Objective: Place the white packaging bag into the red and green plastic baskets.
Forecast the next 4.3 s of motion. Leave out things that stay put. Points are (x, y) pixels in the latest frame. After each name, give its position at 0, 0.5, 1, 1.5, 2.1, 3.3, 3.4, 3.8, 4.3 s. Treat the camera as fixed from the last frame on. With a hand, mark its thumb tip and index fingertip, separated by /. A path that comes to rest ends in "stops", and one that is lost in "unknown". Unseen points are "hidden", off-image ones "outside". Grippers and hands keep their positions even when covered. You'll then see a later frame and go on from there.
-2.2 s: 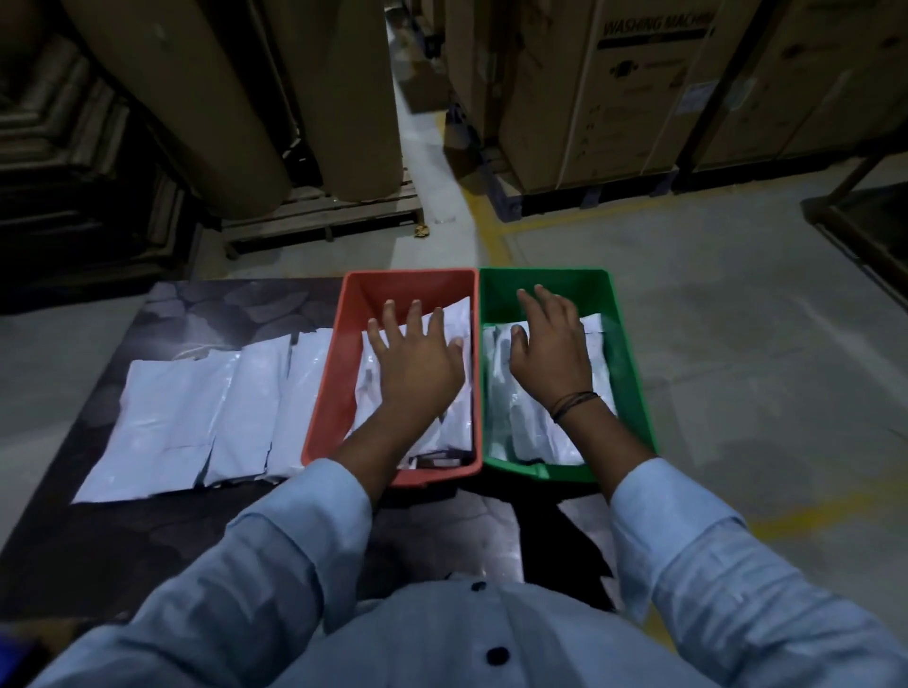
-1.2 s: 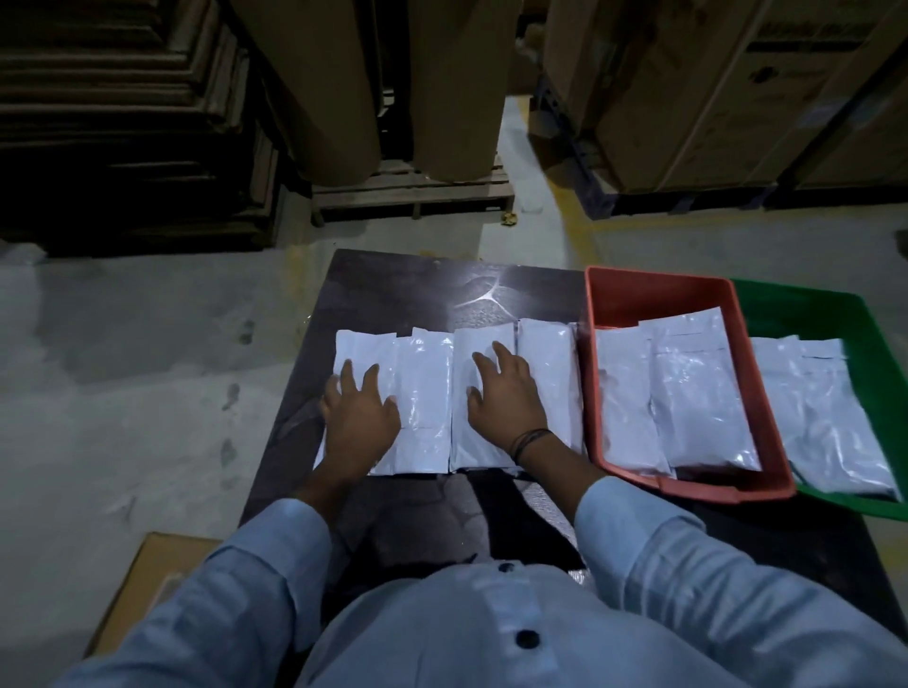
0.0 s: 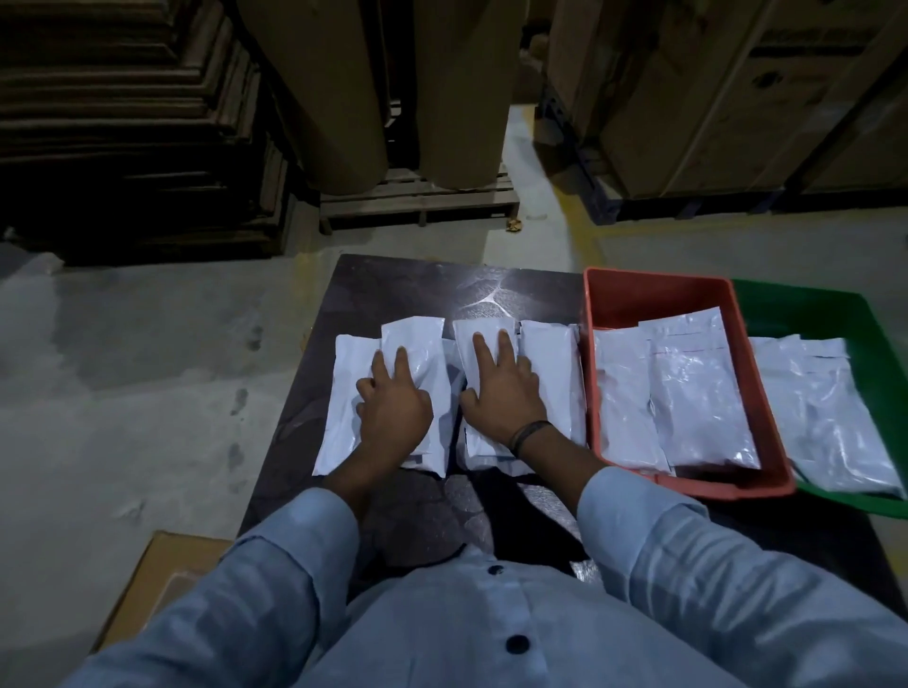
white packaging bag: (416, 393) (511, 347) (592, 350) (632, 386) (626, 391) stops
white packaging bag: (490, 387) (644, 355) (684, 390) (696, 389) stops
white packaging bag: (555, 386) (555, 386) (555, 386) (555, 386) (555, 386) (542, 394) (533, 394) (512, 403) (516, 404)
left hand: (419, 389)/(399, 347) (517, 358)/(504, 309) (613, 353)/(586, 307) (659, 393)/(645, 348) (660, 396)/(638, 359) (386, 421)/(369, 386) (386, 425)/(369, 386) (384, 420)/(364, 375) (347, 419)/(357, 374)
right hand: (469, 387)/(483, 332) (618, 358)/(652, 299) (652, 388)/(684, 347) (702, 382)/(697, 352) (675, 400)/(685, 365) (507, 410)/(515, 363) (500, 414)/(501, 363) (492, 409)/(504, 361) (498, 413)/(506, 363)

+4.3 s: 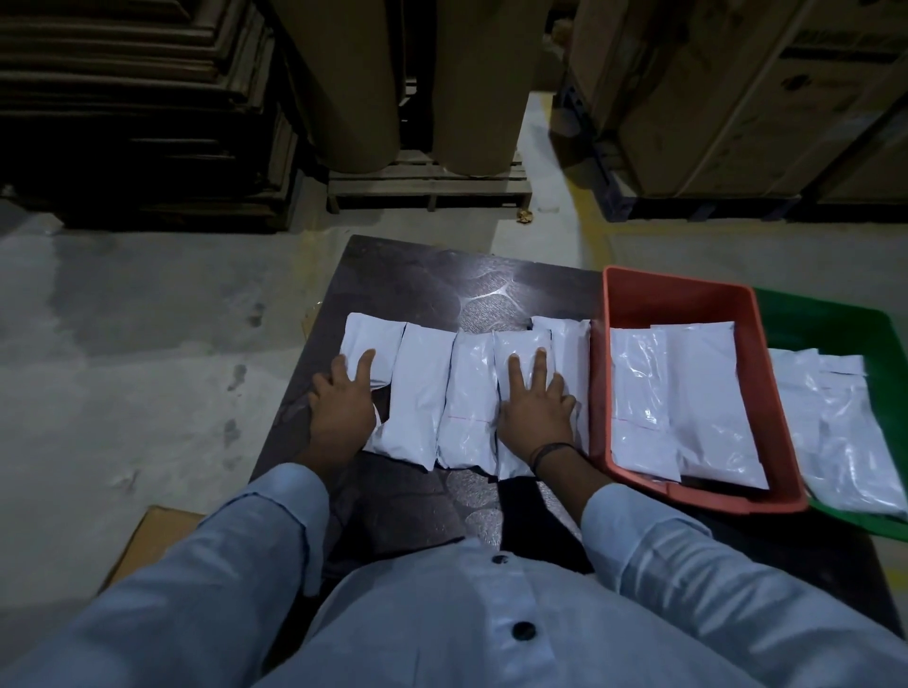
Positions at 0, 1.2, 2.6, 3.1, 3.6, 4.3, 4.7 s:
white packaging bag: (363, 380) (347, 400) (679, 344) (811, 385) (819, 410) (774, 417) (802, 427)
white packaging bag: (525, 401) (522, 413) (774, 367) (846, 425) (858, 431) (836, 429) (850, 431)
left hand: (352, 406)/(364, 360) (379, 394)/(352, 351) (730, 329)/(687, 266) (878, 375)/(823, 319) (889, 386)/(838, 337) (800, 441)/(797, 391) (827, 400)/(840, 354)
right hand: (506, 409)/(517, 359) (519, 426)/(519, 367) (781, 358)/(819, 304) (869, 431)/(876, 387) (901, 416)/(892, 398) (872, 443)/(857, 413) (858, 408)/(849, 372)

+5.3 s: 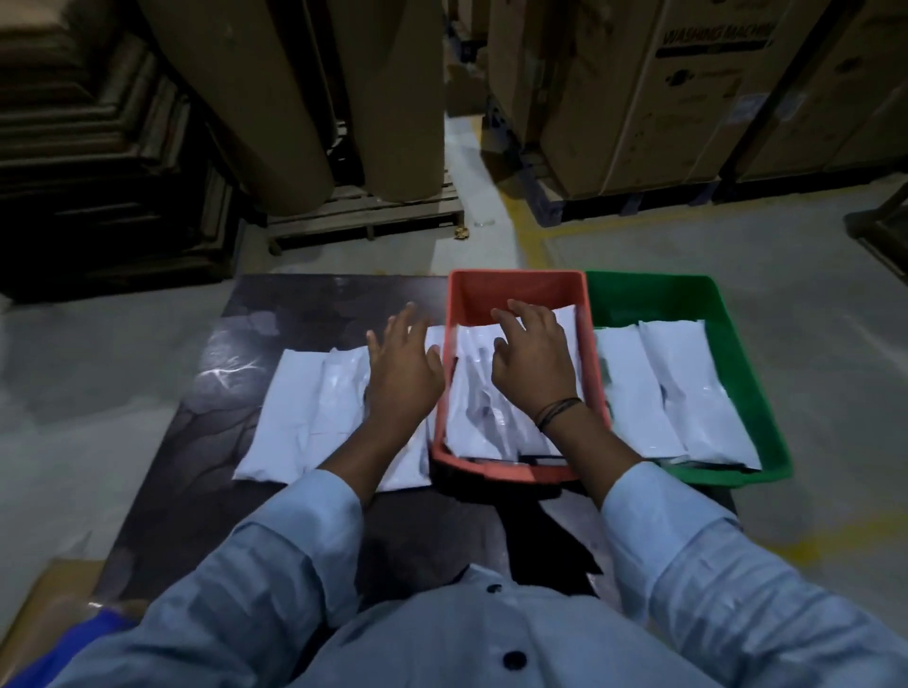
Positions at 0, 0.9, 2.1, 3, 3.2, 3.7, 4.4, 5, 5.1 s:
white packaging bag: (281, 416) (266, 414) (303, 349) (475, 369) (486, 382) stops
white packaging bag: (403, 430) (386, 422) (385, 336) (544, 379) stops
left hand: (421, 349)/(421, 321) (297, 432)/(281, 390) (325, 357)/(311, 318) (495, 368)/(479, 325) (505, 371)/(490, 332) (510, 391)/(498, 347) (504, 402)/(504, 349) (371, 380)/(370, 351) (359, 399)/(355, 368)
right hand: (500, 349)/(494, 319) (359, 444)/(382, 403) (382, 343)/(383, 293) (519, 394)/(532, 343) (520, 390)/(535, 342) (524, 384)/(534, 342) (524, 381)/(531, 343) (429, 355)/(433, 321) (399, 365)/(403, 329)

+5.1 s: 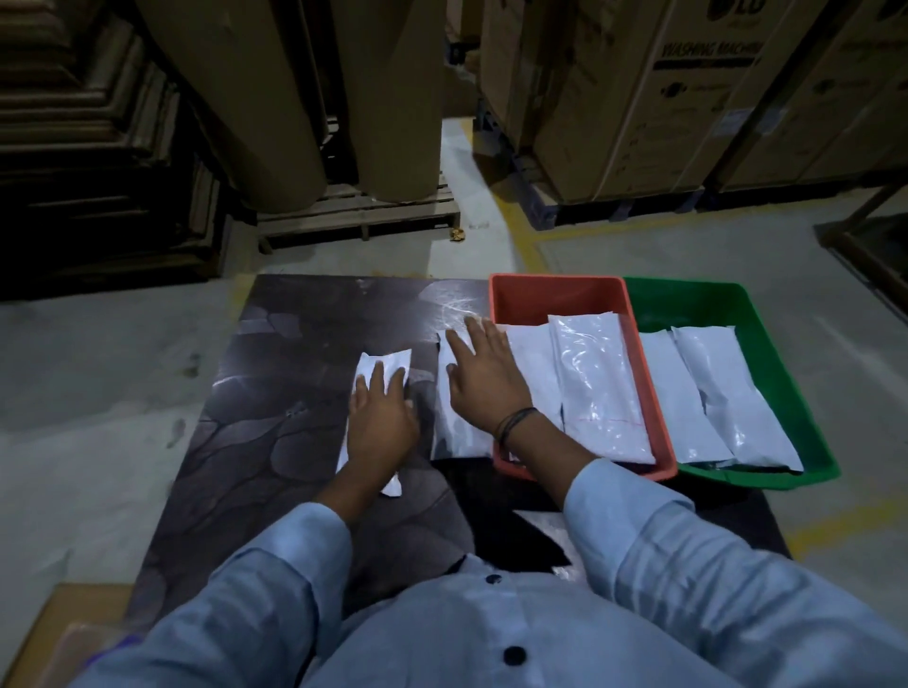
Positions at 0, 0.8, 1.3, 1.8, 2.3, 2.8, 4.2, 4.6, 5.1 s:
white packaging bag: (373, 421) (333, 410) (333, 408) (372, 334) (580, 343) (712, 372) (688, 389) (699, 393) (704, 361)
white packaging bag: (463, 397) (420, 414) (416, 412) (447, 309) (674, 348) (737, 383) (745, 388) (747, 391) (760, 364)
left hand: (405, 406)/(397, 374) (358, 424)/(336, 375) (356, 418)/(334, 371) (392, 337)/(359, 296) (609, 343)/(580, 293) (715, 361)/(688, 313) (701, 404)/(660, 367) (692, 419)/(686, 369) (661, 411)/(658, 382)
right hand: (454, 371)/(454, 335) (392, 423)/(406, 379) (398, 422)/(407, 374) (438, 327)/(441, 270) (669, 355)/(675, 308) (720, 398)/(726, 355) (711, 397)/(722, 359) (712, 401)/(721, 362) (708, 415)/(692, 386)

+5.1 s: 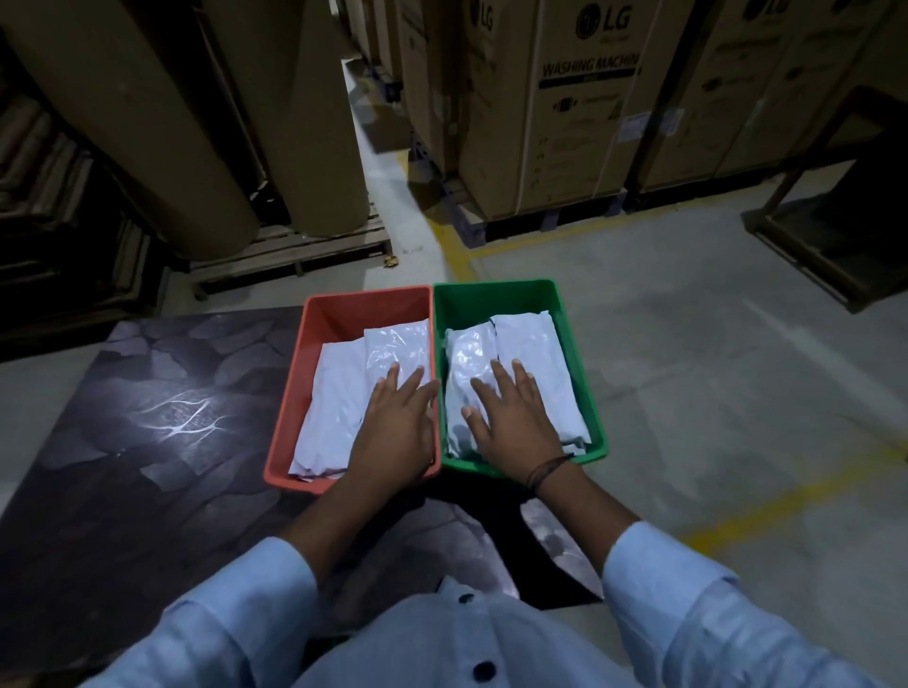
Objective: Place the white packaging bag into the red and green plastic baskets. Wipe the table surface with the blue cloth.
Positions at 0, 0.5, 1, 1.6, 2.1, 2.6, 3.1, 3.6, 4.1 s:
left hand: (421, 410)/(431, 382) (364, 425)/(366, 396) (359, 401)/(358, 374) (374, 375)/(370, 345) (374, 369)/(371, 340) (374, 363)/(371, 338) (294, 408)/(291, 383) (27, 494)/(31, 466) outside
right hand: (466, 409)/(474, 382) (433, 421)/(441, 402) (423, 396)/(428, 363) (420, 373)/(429, 340) (421, 365)/(429, 335) (420, 361)/(426, 330) (347, 381)/(352, 353) (85, 463)/(101, 436) outside

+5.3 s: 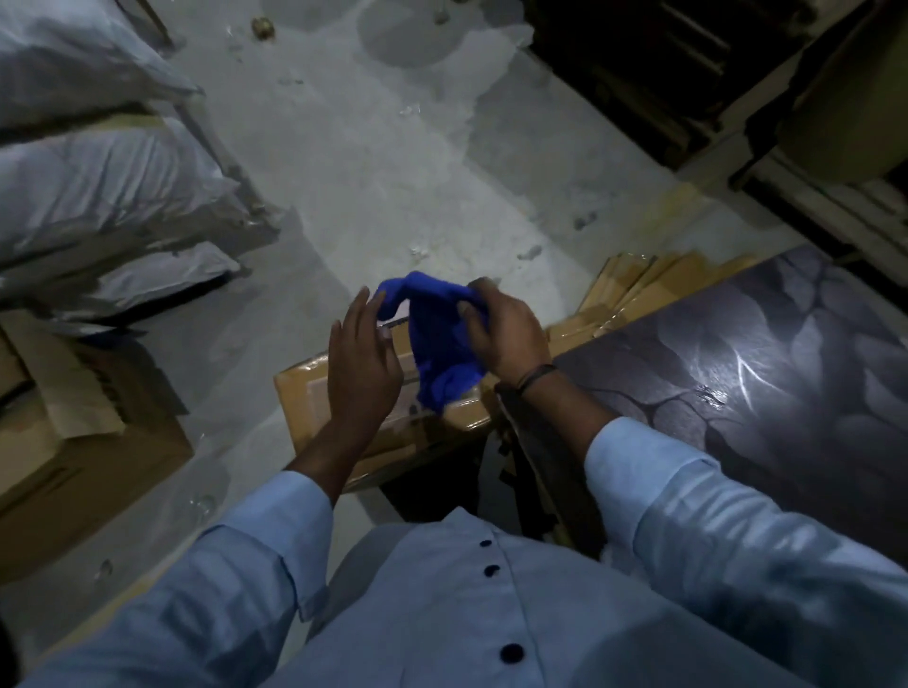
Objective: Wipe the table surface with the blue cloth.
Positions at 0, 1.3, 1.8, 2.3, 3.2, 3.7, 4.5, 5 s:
blue cloth: (440, 338) (644, 455) (672, 458) (671, 458) (752, 424) (767, 412) (799, 359) (770, 319)
left hand: (380, 332)/(378, 296) (586, 401)/(599, 374) (619, 403)/(646, 366) (618, 399)/(647, 364) (625, 395)/(649, 361) (652, 386)/(670, 350) (689, 372)/(709, 332) (686, 369)/(705, 330)
right hand: (464, 303)/(468, 300) (600, 463)/(639, 425) (642, 467)/(661, 429) (663, 470)/(679, 428) (727, 433)/(762, 406) (734, 417)/(766, 391) (773, 350)/(796, 330) (748, 319)/(761, 292)

